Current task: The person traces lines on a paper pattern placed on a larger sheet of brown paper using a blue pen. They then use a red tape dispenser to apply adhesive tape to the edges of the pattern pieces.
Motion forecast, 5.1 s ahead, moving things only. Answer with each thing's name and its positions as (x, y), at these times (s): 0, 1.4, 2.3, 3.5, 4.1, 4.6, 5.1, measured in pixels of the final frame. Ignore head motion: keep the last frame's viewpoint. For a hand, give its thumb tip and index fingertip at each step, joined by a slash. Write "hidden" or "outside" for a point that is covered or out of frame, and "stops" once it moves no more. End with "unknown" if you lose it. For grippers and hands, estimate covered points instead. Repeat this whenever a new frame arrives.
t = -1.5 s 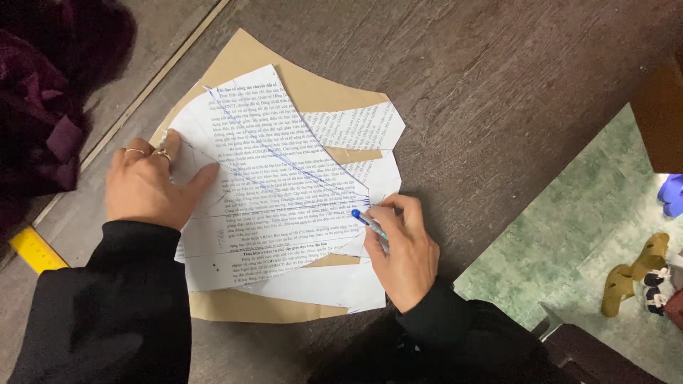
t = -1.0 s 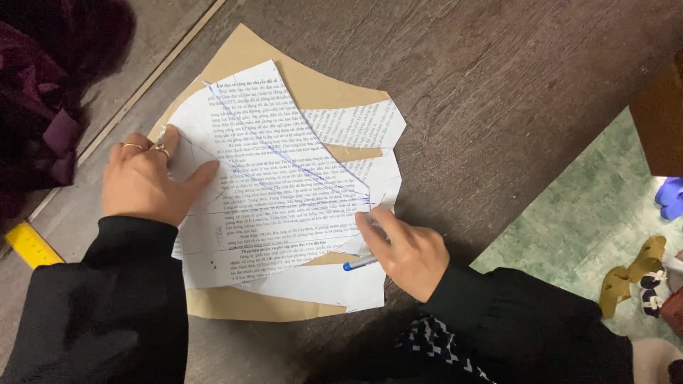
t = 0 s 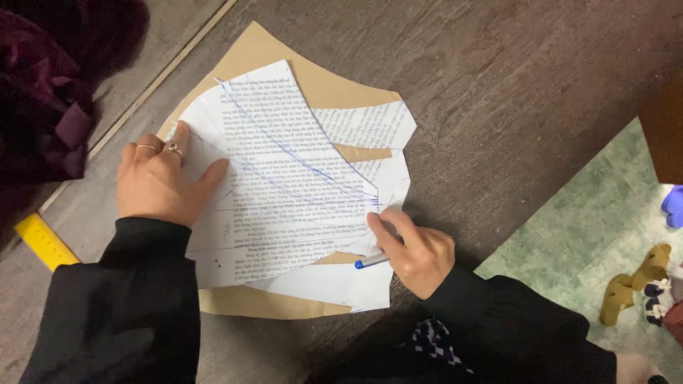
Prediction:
blue ballpoint pen: (386, 256) (381, 251) (382, 249) (128, 113) (107, 135) (119, 111) (129, 92)
printed white paper pattern with blue lines: (271, 182) (256, 190) (246, 194) (235, 203) stops
left hand: (223, 164)/(181, 126) (185, 136)/(174, 141) (182, 132)/(187, 143) (226, 167)/(188, 132) (220, 163)/(185, 132) (224, 165)/(188, 132) (225, 167)/(186, 131)
right hand: (376, 224)/(372, 218) (372, 231)/(362, 222) (383, 229)/(362, 224) (99, 128)/(103, 133) (103, 163)/(97, 158) (115, 139)/(106, 132) (126, 121)/(114, 118)

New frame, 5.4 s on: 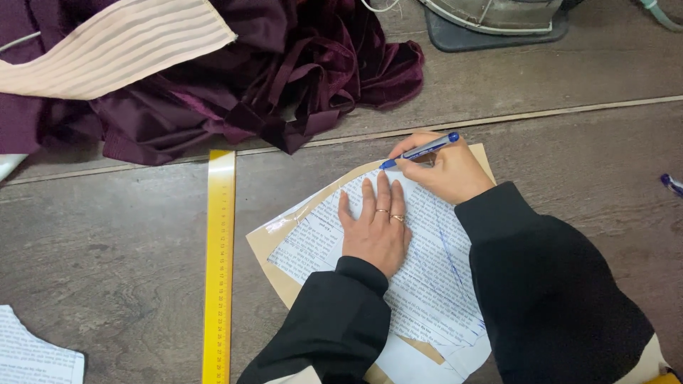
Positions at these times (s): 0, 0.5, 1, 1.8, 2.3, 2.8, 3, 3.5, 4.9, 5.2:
blue ballpoint pen: (420, 150) (426, 152) outside outside outside outside outside (474, 365) (378, 177) (382, 178)
printed white paper pattern with blue lines: (386, 253) (384, 253) (394, 250) (417, 262) (417, 262) (414, 261) (410, 255) (397, 256) (376, 253) (379, 252)
left hand: (401, 225)/(397, 184) (400, 226)/(396, 185) (402, 232)/(398, 192) (407, 230)/(404, 195) (406, 229)/(406, 195) (406, 229)/(404, 193) (406, 231)/(403, 193) (404, 229)/(396, 196) (392, 243)/(387, 198) (383, 239)/(383, 202)
right hand: (396, 159)/(390, 154) (398, 160)/(390, 150) (641, 349)/(604, 353) (468, 378)/(483, 341) (465, 374)/(484, 336) (466, 374)/(480, 335) (455, 367)/(480, 335) (472, 372)/(474, 330) (361, 183)/(353, 178) (365, 183)/(358, 180)

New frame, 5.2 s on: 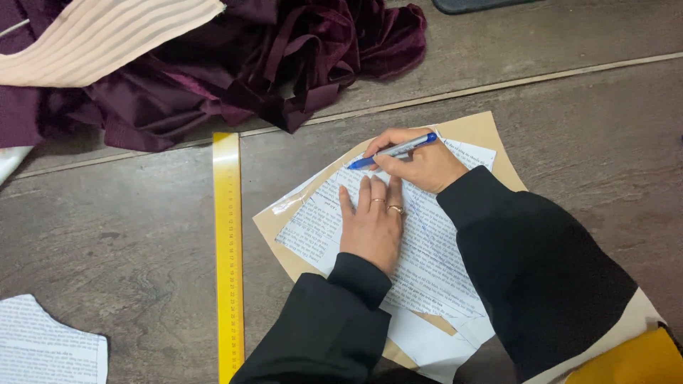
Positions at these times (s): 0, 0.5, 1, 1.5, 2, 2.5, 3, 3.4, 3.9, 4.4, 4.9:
blue ballpoint pen: (393, 151) (396, 152) (554, 272) (568, 345) (571, 355) (547, 285) (537, 283) (535, 282) (556, 269) (411, 178) (411, 181)
printed white paper pattern with blue lines: (392, 228) (390, 227) (402, 219) (417, 222) (426, 225) (423, 227) (427, 230) (425, 232) (410, 227) (407, 235) (404, 234)
left hand: (396, 215)/(394, 178) (397, 231)/(388, 189) (402, 242)/(391, 191) (419, 282)/(396, 193) (434, 289)/(399, 197) (436, 291)/(398, 199) (440, 292)/(403, 195) (438, 294)/(401, 197) (427, 284)/(390, 201) (430, 286)/(378, 208) (432, 285)/(373, 212)
right hand: (376, 158)/(368, 154) (378, 160)/(369, 156) (525, 269)/(515, 265) (544, 351)/(540, 360) (550, 359)/(541, 364) (530, 294)/(522, 293) (524, 295)/(514, 295) (522, 296)/(512, 296) (529, 280)/(518, 277) (403, 187)/(386, 178) (400, 188)/(387, 185)

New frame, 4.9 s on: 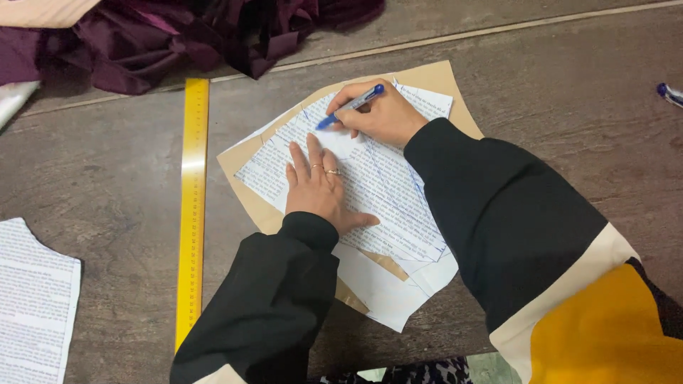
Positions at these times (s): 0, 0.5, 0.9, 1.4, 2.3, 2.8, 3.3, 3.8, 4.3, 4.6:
blue ballpoint pen: (350, 108) (369, 118) (398, 153) (369, 124) (414, 169) (441, 192) (459, 208) (459, 207) (405, 164) (445, 198)
right hand: (339, 114)/(328, 112) (354, 126)/(348, 134) (393, 168)/(382, 168) (360, 131)/(348, 129) (405, 182)/(394, 179) (430, 207)/(419, 205) (446, 220)/(437, 221) (448, 221)/(439, 224) (392, 172)/(379, 172) (433, 215)/(423, 215)

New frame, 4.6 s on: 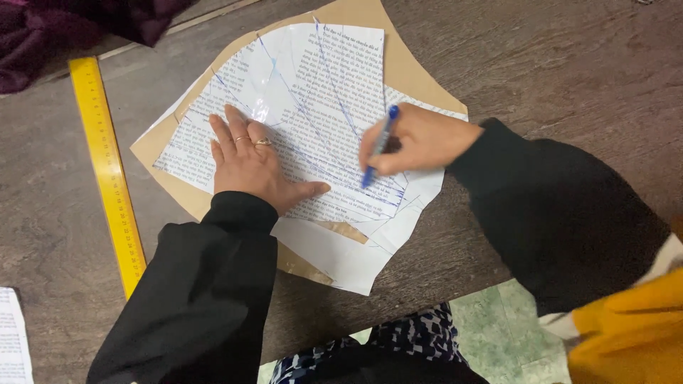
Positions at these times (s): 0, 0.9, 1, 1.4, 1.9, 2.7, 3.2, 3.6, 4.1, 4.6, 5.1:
blue ballpoint pen: (380, 146) (441, 141) (466, 148) (422, 231) (355, 243) (366, 263) (358, 280) (353, 274) (344, 273) (337, 277) (353, 286)
printed white paper pattern with blue lines: (284, 129) (289, 126) (290, 125) (298, 125) (297, 126) (301, 127) (315, 129) (322, 131) (323, 130) (321, 130) (313, 138)
left hand: (329, 193)/(248, 126) (331, 191)/(251, 127) (331, 191)/(253, 122) (332, 187)/(254, 117) (304, 164)/(254, 115) (259, 135)/(239, 99) (257, 128)/(239, 93) (257, 126)/(236, 104) (260, 126)/(239, 101) (259, 125)/(237, 105) (255, 138)/(233, 115)
right hand: (369, 168)/(360, 170) (423, 151)/(419, 168) (447, 152)/(441, 174) (432, 239)/(418, 223) (363, 246)/(355, 196) (379, 247)/(369, 214) (393, 269)/(387, 235) (397, 269)/(388, 228) (392, 271)/(386, 225) (379, 273)/(382, 226) (396, 276)/(385, 236)

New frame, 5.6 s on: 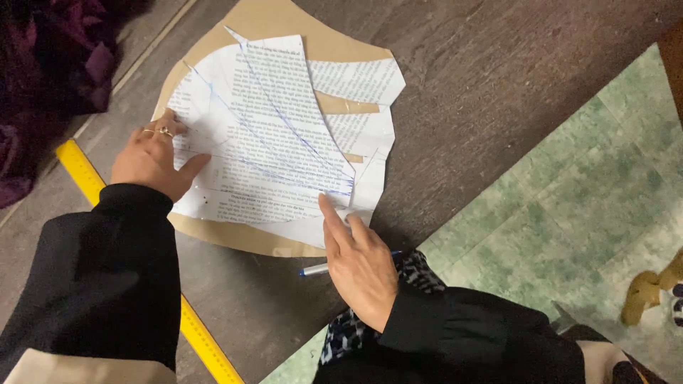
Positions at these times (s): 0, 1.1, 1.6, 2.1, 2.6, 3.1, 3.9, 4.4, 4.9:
left hand: (207, 157)/(181, 130) (216, 152)/(178, 118) (216, 152)/(180, 116) (224, 137)/(196, 100) (239, 131)/(211, 96) (224, 125)/(208, 104) (178, 84)/(179, 87) (178, 82)/(179, 87) (197, 95)/(197, 98)
right hand: (349, 246)/(331, 219) (338, 248)/(326, 214) (338, 249)/(328, 214) (337, 250)/(329, 215) (323, 261)/(309, 229) (331, 259)/(311, 226) (325, 259)/(308, 226) stops

